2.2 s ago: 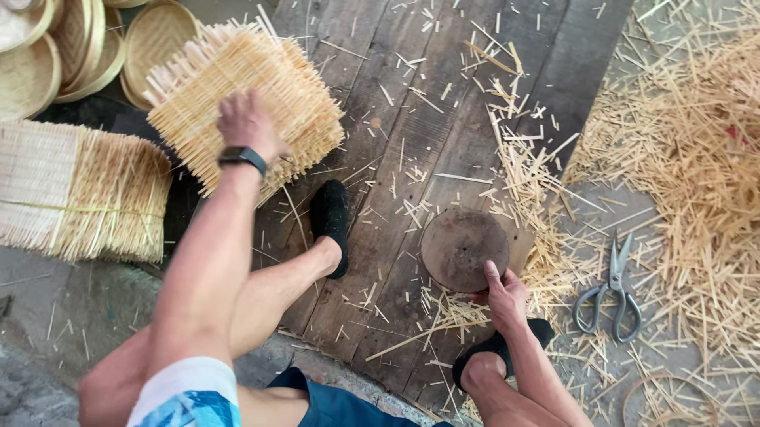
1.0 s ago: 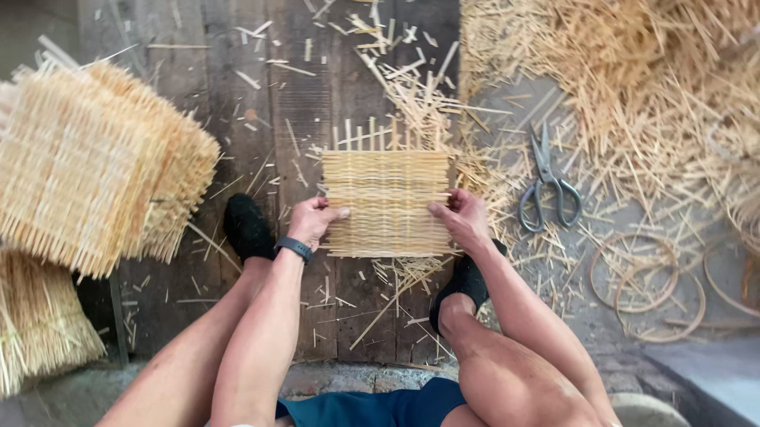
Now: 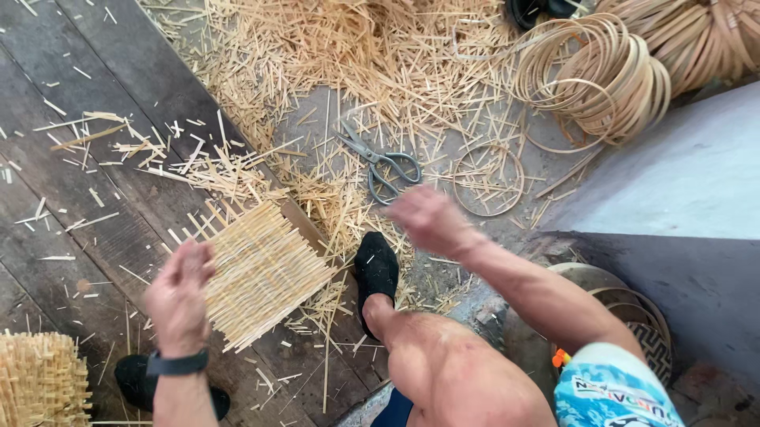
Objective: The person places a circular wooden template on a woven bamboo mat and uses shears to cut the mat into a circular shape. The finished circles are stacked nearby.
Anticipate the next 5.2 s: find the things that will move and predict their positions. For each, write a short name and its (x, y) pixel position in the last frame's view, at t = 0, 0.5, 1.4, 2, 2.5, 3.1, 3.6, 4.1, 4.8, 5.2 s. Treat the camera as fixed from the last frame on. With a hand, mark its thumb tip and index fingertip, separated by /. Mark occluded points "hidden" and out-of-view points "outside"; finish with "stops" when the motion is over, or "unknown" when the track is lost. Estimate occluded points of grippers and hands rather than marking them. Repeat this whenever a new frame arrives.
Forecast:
woven bamboo mat: (259, 273) (259, 273) (259, 273) (259, 273) (259, 273) (259, 273) (259, 273) (259, 273) (250, 251) (251, 251)
thin bamboo hoop: (470, 220) (317, 336) (149, 399) (152, 398) (160, 333) (233, 289) (246, 291) (246, 292) (201, 284) (202, 281)
left hand: (193, 251)/(194, 242) (206, 253)/(243, 261) (171, 269)/(194, 272) (202, 260)/(206, 279) (175, 281)/(200, 272) (251, 290)/(242, 287) (260, 289)/(251, 287) (262, 289)/(254, 288) (237, 236)/(238, 231) (233, 233)/(236, 231)
right hand: (406, 216)/(392, 215) (254, 263)/(248, 256) (286, 188)/(291, 210) (258, 228)/(302, 237) (278, 206)/(279, 223) (306, 232)/(307, 222) (314, 231)/(314, 222) (311, 233)/(313, 224) (284, 319)/(243, 285) (279, 301)/(241, 283)

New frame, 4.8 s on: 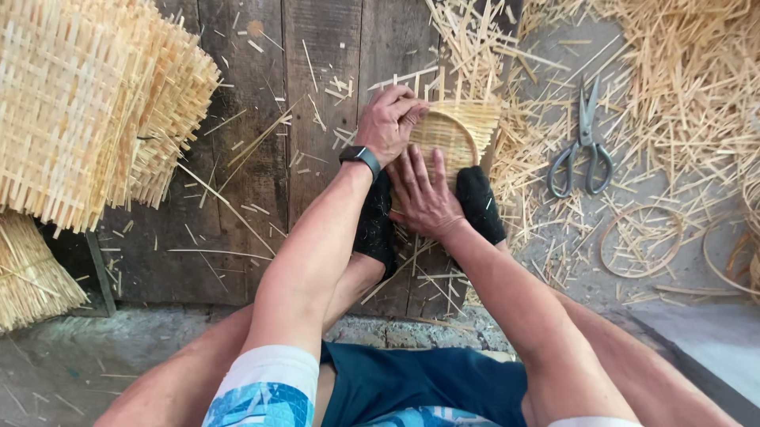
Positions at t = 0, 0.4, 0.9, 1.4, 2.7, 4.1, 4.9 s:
round wooden template: hidden hidden hidden (455, 156) (437, 179) (448, 174) (447, 180)
woven bamboo mat: (437, 145) (436, 145) (421, 166) (457, 134) (434, 176) (447, 174) (447, 180)
thin bamboo hoop: (432, 154) (432, 155) (421, 168) (454, 145) (437, 179) (448, 174) (447, 180)
large metal shears: (583, 142) (583, 142) (583, 142) (583, 142) (501, 171) (520, 163) (525, 167)
left hand: (422, 114)/(421, 109) (419, 107)/(417, 106) (415, 109)/(416, 108) (441, 163)/(436, 139) (462, 199)/(443, 146) (454, 203)/(460, 144) (442, 214)/(474, 161)
right hand: (386, 217)/(389, 162) (392, 199)/(389, 159) (437, 114)/(441, 125) (618, 158)/(624, 159) (512, 193)/(532, 170) (520, 174)/(539, 160) (527, 177)/(537, 157)

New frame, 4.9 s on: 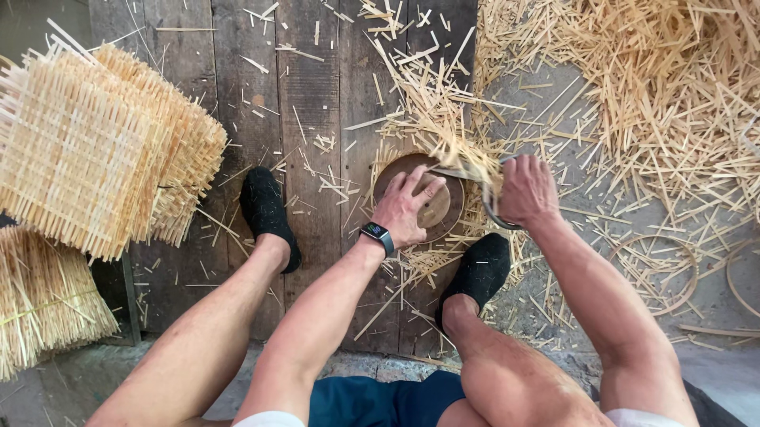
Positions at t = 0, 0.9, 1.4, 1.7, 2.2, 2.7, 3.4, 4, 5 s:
round wooden template: (418, 197) (416, 191) (417, 197) (417, 195) (425, 210) (425, 208) (429, 180) (473, 180) (484, 173)
woven bamboo mat: (418, 197) (416, 191) (418, 198) (418, 195) (428, 209) (428, 209) (432, 186) (478, 168) outside
thin bamboo hoop: (418, 197) (416, 191) (418, 198) (418, 195) (428, 209) (428, 209) (432, 186) (477, 171) outside
large metal shears: (484, 180) (502, 174) (507, 181) (574, 159) (600, 171) stops
left hand: (417, 229)/(440, 178) (438, 218)/(427, 165) (425, 236)/(440, 183) (426, 189)/(395, 163) (431, 163)/(423, 162) (387, 200)/(382, 196) (404, 202)/(406, 201) (468, 179)/(458, 154) (452, 154)/(444, 167)
right hand: (508, 190)/(518, 170) (505, 195)/(532, 170) (513, 186)/(532, 195) (542, 189)/(589, 179) (462, 196)/(463, 197) (462, 220)/(464, 219) (458, 206)/(453, 209) (454, 197)/(473, 179) (525, 183)/(494, 166)

